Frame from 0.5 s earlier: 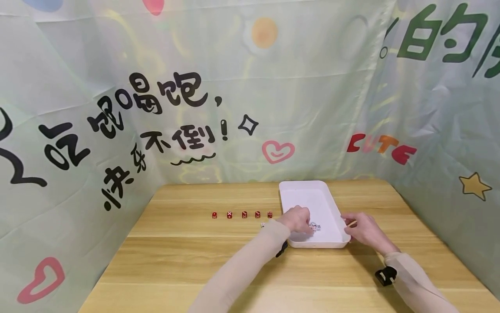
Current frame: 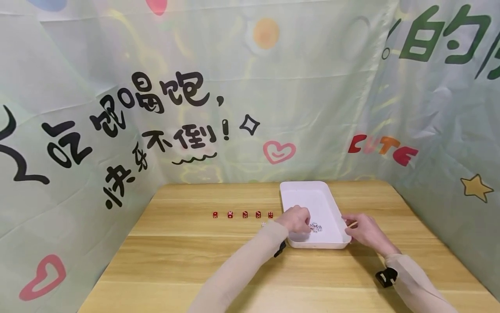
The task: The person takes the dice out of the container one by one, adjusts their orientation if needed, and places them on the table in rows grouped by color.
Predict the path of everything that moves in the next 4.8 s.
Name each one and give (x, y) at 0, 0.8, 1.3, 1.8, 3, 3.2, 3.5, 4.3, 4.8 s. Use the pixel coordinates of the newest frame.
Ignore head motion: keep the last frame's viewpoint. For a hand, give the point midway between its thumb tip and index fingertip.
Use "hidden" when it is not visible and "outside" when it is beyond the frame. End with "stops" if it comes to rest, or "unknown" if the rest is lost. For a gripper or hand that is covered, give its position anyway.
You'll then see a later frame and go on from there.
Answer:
small white die: (309, 230) (290, 214) (273, 212) (258, 213) (253, 224) stops
left hand: (312, 232) (297, 218) (280, 217) (265, 214) (258, 229) (257, 229) (256, 228) (256, 228) (267, 217)

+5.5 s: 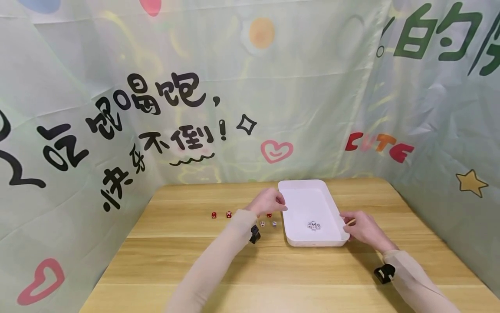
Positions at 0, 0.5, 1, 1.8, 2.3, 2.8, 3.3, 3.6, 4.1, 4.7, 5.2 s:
small white die: hidden (310, 226) (310, 226) (309, 226) (308, 226) (309, 221) (303, 215) (298, 214) (286, 212) (264, 213) (243, 214)
left hand: (290, 210) (306, 214) (312, 221) (314, 228) (313, 228) (314, 224) (308, 219) (304, 218) (293, 216) (270, 216) (249, 218)

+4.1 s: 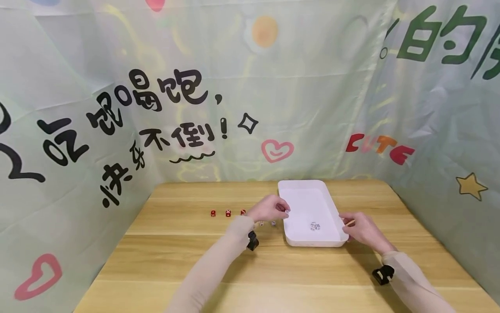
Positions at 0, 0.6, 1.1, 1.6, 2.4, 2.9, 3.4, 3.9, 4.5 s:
small white die: (287, 211) (264, 212) (243, 213) (236, 222) stops
left hand: (293, 216) (270, 215) (249, 217) (241, 227) (242, 227) (242, 227) (243, 226) (256, 213) (280, 207)

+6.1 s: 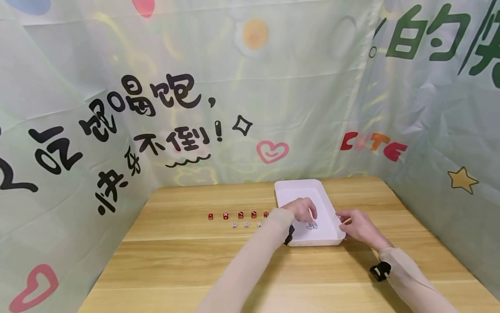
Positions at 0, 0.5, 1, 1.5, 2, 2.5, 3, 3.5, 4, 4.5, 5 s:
small white die: (311, 223) (310, 222) (308, 222) (303, 217) (295, 213) (285, 210) (264, 211) (243, 207) (225, 218) (222, 225) (223, 225)
left hand: (317, 222) (312, 224) (309, 226) (307, 221) (302, 215) (292, 213) (270, 214) (249, 210) (230, 221) (226, 229) (227, 229)

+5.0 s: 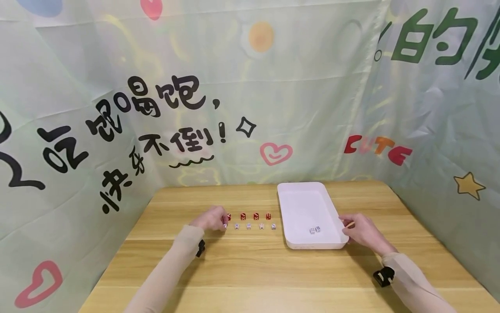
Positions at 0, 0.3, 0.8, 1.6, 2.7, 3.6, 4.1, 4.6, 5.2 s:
small white die: (312, 231) (312, 231) (312, 231) (312, 231) (312, 231) (312, 231) (312, 230) (310, 226) (305, 214)
left hand: (229, 230) (228, 230) (229, 230) (253, 211) (292, 206) (317, 226) (317, 233) (314, 228) (311, 218)

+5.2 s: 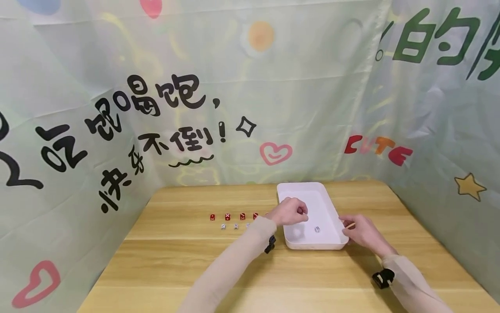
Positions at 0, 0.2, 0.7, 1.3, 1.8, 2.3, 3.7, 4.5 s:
small white die: (305, 215) (300, 211) (282, 209) (266, 206) (247, 209) (231, 207) (211, 226) (212, 226)
left hand: (311, 218) (307, 214) (288, 211) (272, 209) (253, 212) (236, 210) (213, 230) (216, 229)

